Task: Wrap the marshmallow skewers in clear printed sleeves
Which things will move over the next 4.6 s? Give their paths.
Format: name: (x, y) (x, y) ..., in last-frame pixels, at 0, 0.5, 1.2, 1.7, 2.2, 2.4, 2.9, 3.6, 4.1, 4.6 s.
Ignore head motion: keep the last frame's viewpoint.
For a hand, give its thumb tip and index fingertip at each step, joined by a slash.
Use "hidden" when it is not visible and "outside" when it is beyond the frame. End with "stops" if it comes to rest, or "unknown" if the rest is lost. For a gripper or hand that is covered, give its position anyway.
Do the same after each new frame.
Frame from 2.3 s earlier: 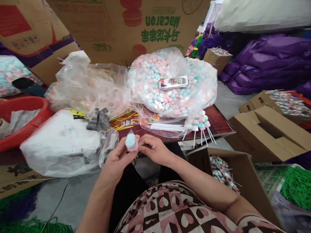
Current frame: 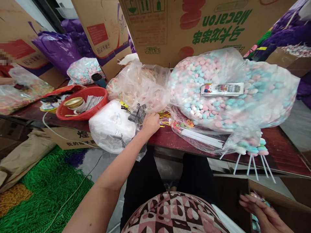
clear printed sleeve: (165, 120) (163, 117) (178, 139) (177, 143) (179, 149) (179, 151) (182, 153) (181, 147) (181, 143) (181, 143)
pastel marshmallow skewer: (263, 150) (263, 150) (263, 150) (263, 150) (263, 150) (263, 150) (263, 150) (263, 150) (273, 145) (275, 154)
left hand: (158, 119)/(159, 120) (154, 121)/(154, 122) (172, 141)/(175, 138) (172, 139)/(169, 145) (176, 144)/(170, 151) (177, 146)/(171, 153) (177, 150)/(175, 151) (176, 144)/(175, 146) (175, 142)/(174, 144) (175, 141)/(173, 144)
right hand: (246, 198)/(242, 194) (196, 152)/(193, 148) (183, 135)/(186, 138) (183, 137)/(189, 146) (185, 140)/(186, 143) (187, 139)/(189, 149) (187, 145)/(189, 149) (279, 157)/(271, 153) (283, 159)/(273, 159) (284, 172)/(275, 168)

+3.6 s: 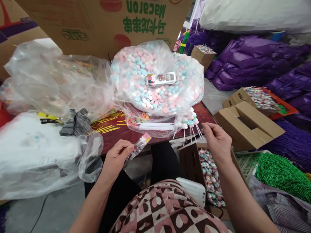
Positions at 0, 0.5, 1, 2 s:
pastel marshmallow skewer: (195, 120) (200, 118) (200, 125) (168, 142)
left hand: (133, 146)/(133, 148) (131, 144)/(131, 146) (129, 144)/(129, 147) (128, 151)/(130, 153)
right hand: (202, 126)/(199, 125) (206, 125)/(202, 127) (206, 135)/(202, 134) (183, 146)/(180, 144)

